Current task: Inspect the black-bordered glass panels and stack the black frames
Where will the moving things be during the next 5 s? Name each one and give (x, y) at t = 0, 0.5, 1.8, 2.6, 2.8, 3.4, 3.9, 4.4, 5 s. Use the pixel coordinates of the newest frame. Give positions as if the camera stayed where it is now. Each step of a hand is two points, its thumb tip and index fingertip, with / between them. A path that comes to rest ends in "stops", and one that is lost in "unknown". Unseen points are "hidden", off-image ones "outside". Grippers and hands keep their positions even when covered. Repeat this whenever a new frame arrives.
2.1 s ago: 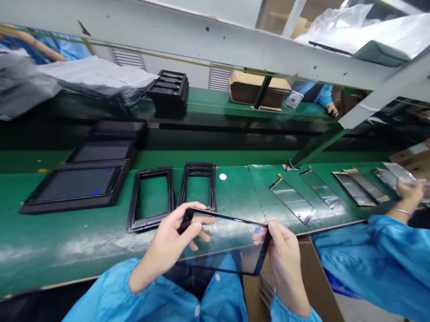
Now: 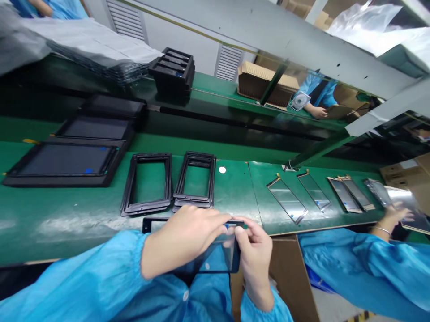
black-bordered glass panel: (195, 246) (204, 245) (218, 229) (227, 201) (173, 181) (84, 130) (92, 128) stops
black-bordered glass panel: (288, 200) (288, 200) (288, 200) (288, 200) (288, 200) (288, 200) (282, 203) (271, 234) (237, 251)
black plastic frame: (196, 178) (196, 178) (196, 178) (196, 178) (196, 178) (196, 178) (196, 178) (199, 176) (214, 215)
left hand: (223, 224)/(230, 223) (211, 209)/(216, 203) (194, 205)/(192, 196) (184, 206)/(164, 157) (156, 182)/(163, 169) (115, 139)/(113, 132) (183, 154)/(183, 149) (193, 150)/(193, 144) (199, 201)/(204, 184)
right hand: (237, 224)/(234, 219) (242, 213)/(228, 209) (258, 215)/(252, 203) (258, 208)/(259, 201) (222, 192)/(223, 183) (244, 208)/(246, 202) (266, 205)/(269, 201) (272, 245)/(268, 236) (241, 234)/(247, 212)

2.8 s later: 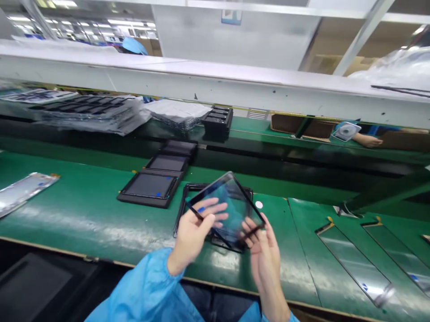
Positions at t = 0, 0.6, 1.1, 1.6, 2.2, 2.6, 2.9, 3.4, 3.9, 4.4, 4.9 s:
black-bordered glass panel: (226, 211) (165, 165) (169, 163) stops
black-bordered glass panel: (354, 264) (354, 264) (344, 259) (333, 300) (290, 302) (288, 305) (288, 307) (291, 308) (290, 300) (290, 293) (286, 286)
black plastic frame: (232, 215) (232, 215) (232, 215) (239, 207) (257, 253) (258, 251) (258, 249) (259, 254) (261, 273) (264, 281) (267, 281)
left hand: (213, 210)/(215, 199) (179, 170)/(178, 165) (226, 184)/(225, 180) (236, 183)/(235, 176) (245, 233)/(250, 217) (246, 235)/(253, 221) (247, 235)/(255, 221) (247, 240)/(257, 226) (251, 244)/(255, 226) (254, 245)/(255, 225) (255, 243)/(253, 223)
right hand: (265, 228)/(265, 218) (290, 254)/(291, 246) (321, 257)/(324, 252) outside/(329, 306) (290, 286)/(296, 259) (289, 287)/(293, 258) (288, 288)/(292, 258) (290, 289)/(294, 259) (292, 286)/(296, 260) (291, 282)/(299, 260) (286, 280)/(295, 257)

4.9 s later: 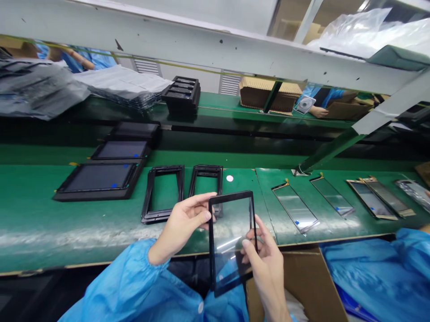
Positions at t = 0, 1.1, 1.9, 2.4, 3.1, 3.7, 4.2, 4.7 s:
black-bordered glass panel: (233, 241) (231, 258) (226, 239) (224, 239) (215, 251) (221, 260) (224, 259) (228, 244)
black plastic frame: (232, 241) (228, 258) (225, 240) (222, 241) (215, 252) (220, 262) (221, 260) (226, 245)
left hand: (215, 213)/(215, 195) (214, 231)/(217, 214) (208, 218)/(206, 206) (204, 215)/(198, 206) (223, 231)/(234, 226) (219, 224)/(222, 227) (223, 246)/(233, 219) (207, 217)/(206, 211)
right hand: (245, 236)/(255, 217) (261, 223)/(256, 221) (268, 224)/(258, 232) (270, 225)/(260, 219) (249, 233)/(244, 226) (255, 222)/(242, 229) (233, 230)/(228, 240) (269, 231)/(261, 224)

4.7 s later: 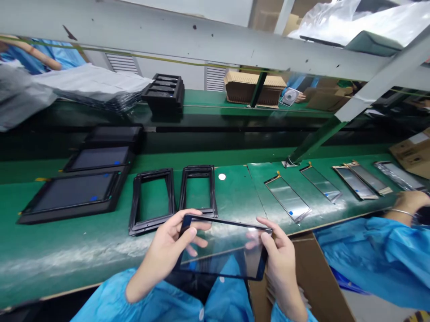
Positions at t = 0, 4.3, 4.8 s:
black-bordered glass panel: (288, 199) hidden (278, 237)
left hand: (199, 223)/(198, 215) (181, 171)/(180, 166) (186, 170)/(187, 168)

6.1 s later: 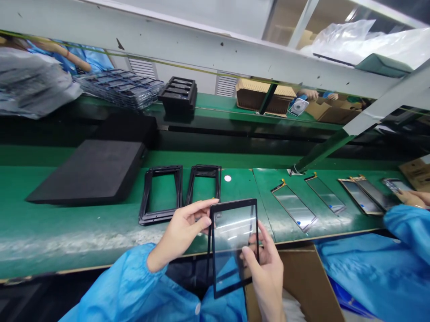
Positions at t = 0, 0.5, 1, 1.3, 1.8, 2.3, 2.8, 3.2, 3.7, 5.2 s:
black-bordered glass panel: (235, 248) (233, 245) (231, 242) (228, 257) (225, 259) (223, 242) (223, 247) (217, 254) (218, 259) (220, 244)
black plastic frame: (230, 246) (232, 245) (231, 242) (227, 258) (223, 260) (222, 243) (221, 248) (216, 255) (217, 259) (220, 245)
left hand: (215, 217)/(218, 201) (214, 216)/(216, 199) (214, 214)/(214, 200) (215, 228)/(217, 212) (216, 235)/(223, 212) (207, 217)/(206, 207) (205, 219)/(199, 209) (219, 229)/(226, 221) (222, 234)/(232, 230) (208, 222)/(212, 203)
right hand: (245, 244)/(258, 224) (243, 240)/(254, 221) (244, 240)/(255, 221) (260, 222)/(254, 212) (245, 224)/(240, 219) (266, 227)/(254, 233) (271, 230)/(258, 234) (252, 238)/(248, 233) (244, 236)/(234, 224) (253, 231)/(250, 229)

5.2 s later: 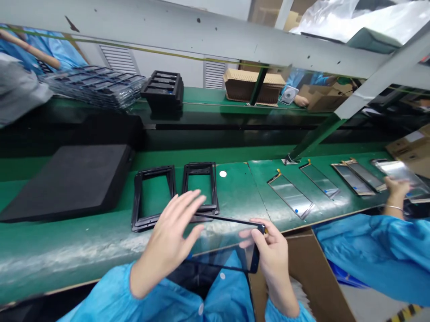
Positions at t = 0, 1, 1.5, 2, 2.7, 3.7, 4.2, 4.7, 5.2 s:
black-bordered glass panel: (218, 243) (51, 182) (59, 185) stops
black plastic frame: (218, 243) (51, 182) (59, 185) stops
black-bordered glass panel: (291, 196) (291, 196) (288, 202) (273, 228) (224, 249) (214, 243) (213, 239) stops
black plastic frame: (200, 186) (200, 186) (200, 186) (199, 189) (209, 220) (221, 239) stops
left hand: (203, 222)/(207, 202) outside (159, 172)/(157, 169) (196, 164)/(197, 158) (192, 210)/(197, 195) (199, 216)/(199, 198) stops
right hand: (251, 226)/(249, 223) (263, 207)/(266, 199) (276, 207)/(280, 198) (287, 242)/(288, 233) (239, 229)/(241, 211) (237, 233)/(243, 213) stops

